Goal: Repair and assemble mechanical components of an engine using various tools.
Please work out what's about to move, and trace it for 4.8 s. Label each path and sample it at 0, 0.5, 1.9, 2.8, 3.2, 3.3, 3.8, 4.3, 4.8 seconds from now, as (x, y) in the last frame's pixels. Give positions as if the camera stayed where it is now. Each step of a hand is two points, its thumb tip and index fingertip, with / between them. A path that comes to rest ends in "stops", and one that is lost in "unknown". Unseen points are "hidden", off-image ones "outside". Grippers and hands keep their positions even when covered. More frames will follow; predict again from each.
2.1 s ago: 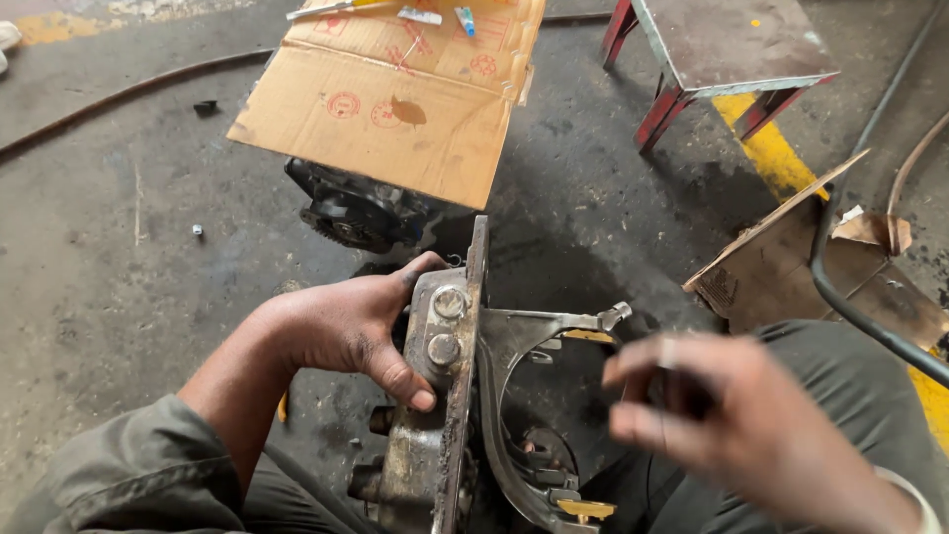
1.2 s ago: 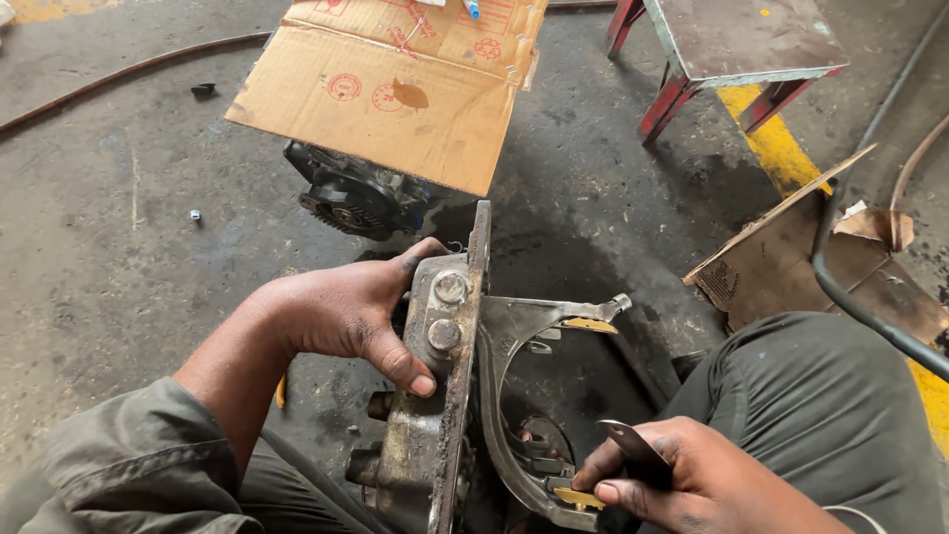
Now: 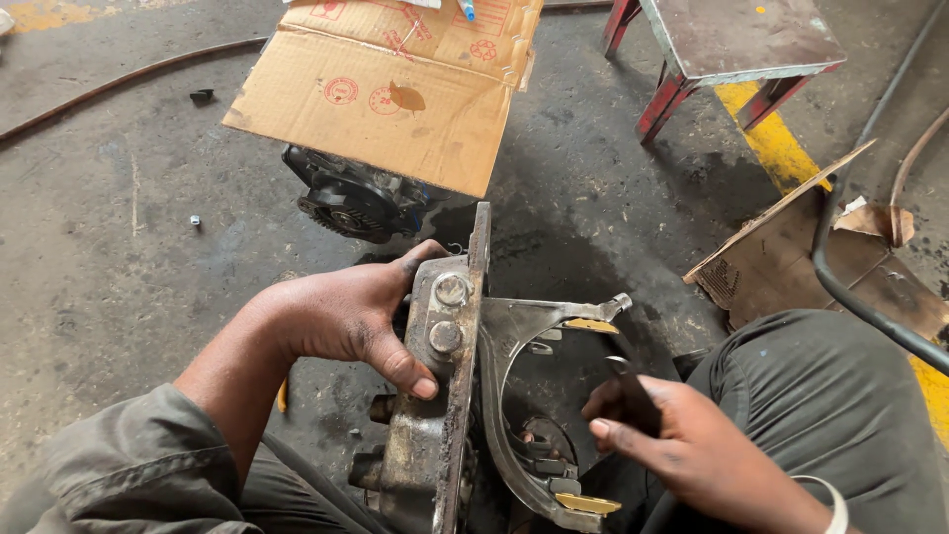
flat steel strip: (635, 396) (606, 403) (626, 425) (617, 409) (603, 414) (599, 423) (572, 426) (560, 440) (562, 441)
left hand: (424, 400)/(456, 258) (426, 399)/(464, 281) (423, 406)/(452, 268) (423, 407)/(452, 267) (423, 407)/(451, 272) (421, 408)/(456, 279) (421, 409)/(436, 265) stops
right hand: (597, 424)/(589, 423) (578, 442)/(588, 442) (587, 416)/(598, 400) (585, 442)/(589, 418) (574, 435)/(582, 417) (570, 441)/(577, 426) (590, 448)/(568, 402) (595, 433)/(568, 416) (598, 435)/(574, 422)

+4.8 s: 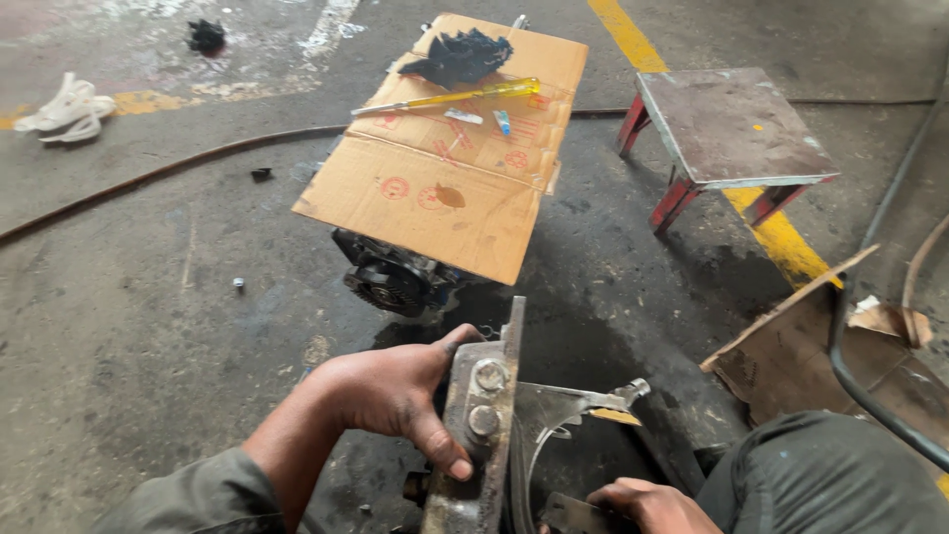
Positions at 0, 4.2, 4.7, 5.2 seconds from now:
metal gearbox cover with shift forks: (486, 460) (530, 398) (536, 397) (542, 400)
left hand: (460, 476)/(470, 330) (481, 460)/(507, 363) (481, 468)/(508, 363) (488, 472)/(519, 344)

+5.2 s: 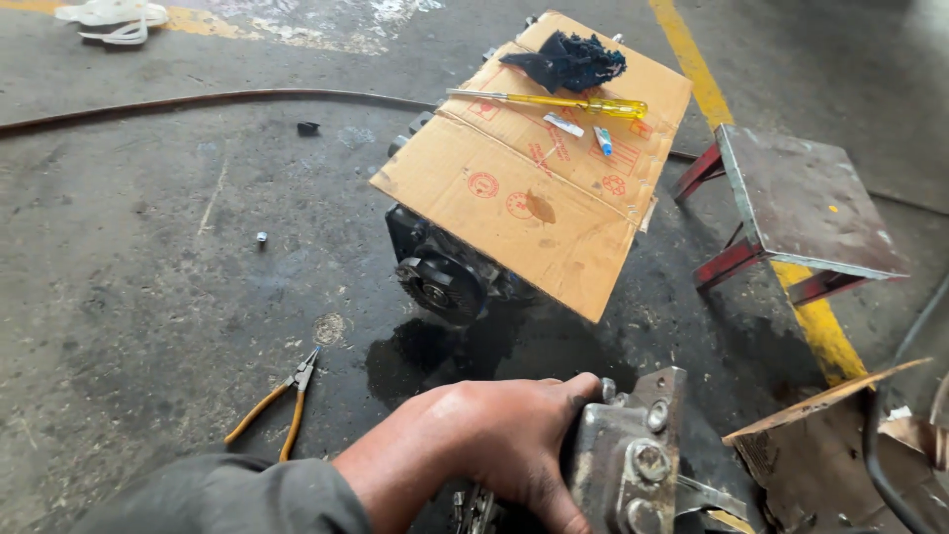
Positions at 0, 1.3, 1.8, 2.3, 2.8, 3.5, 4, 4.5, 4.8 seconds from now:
metal gearbox cover with shift forks: (632, 472) (621, 479) (619, 477) (620, 482) (623, 485) (635, 491) (645, 491) stops
left hand: outside/(597, 396) outside/(584, 401) outside/(582, 406) outside/(586, 403) outside/(586, 396) outside/(597, 391) outside/(596, 409) outside/(601, 417) outside/(602, 415)

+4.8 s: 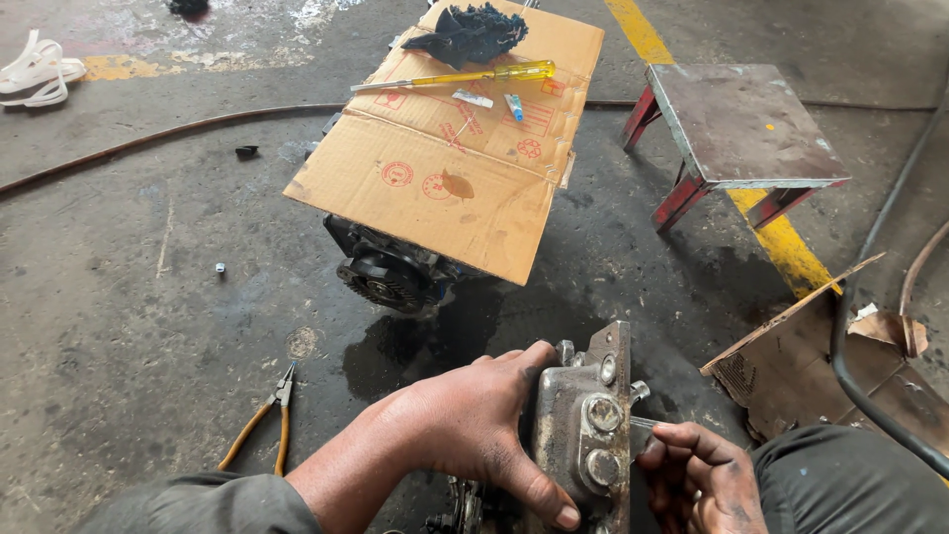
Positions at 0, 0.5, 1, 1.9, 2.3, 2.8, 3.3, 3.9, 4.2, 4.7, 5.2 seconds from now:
metal gearbox cover with shift forks: (590, 451) (590, 451) (590, 451) (586, 449) (586, 449) (585, 450) (585, 452) (562, 480) (539, 475) (498, 477) (431, 482)
left hand: (557, 527)/(547, 383) (556, 527)/(545, 382) (554, 524)/(545, 384) (551, 522)/(540, 366) (550, 522)/(541, 383) (551, 523)/(541, 381) (550, 526)/(543, 381) (543, 518)/(542, 356) (524, 489)/(507, 337) (496, 488)/(495, 353) (403, 462)/(445, 362)
right hand: (712, 437)/(666, 435) (710, 432)/(669, 426) (696, 434)/(671, 419) (711, 423)/(681, 413) (723, 418)/(683, 411) (713, 420)/(681, 410) (748, 434)/(707, 417) (875, 527)/(920, 510) outside (711, 513)/(717, 460) (537, 466)/(547, 455)

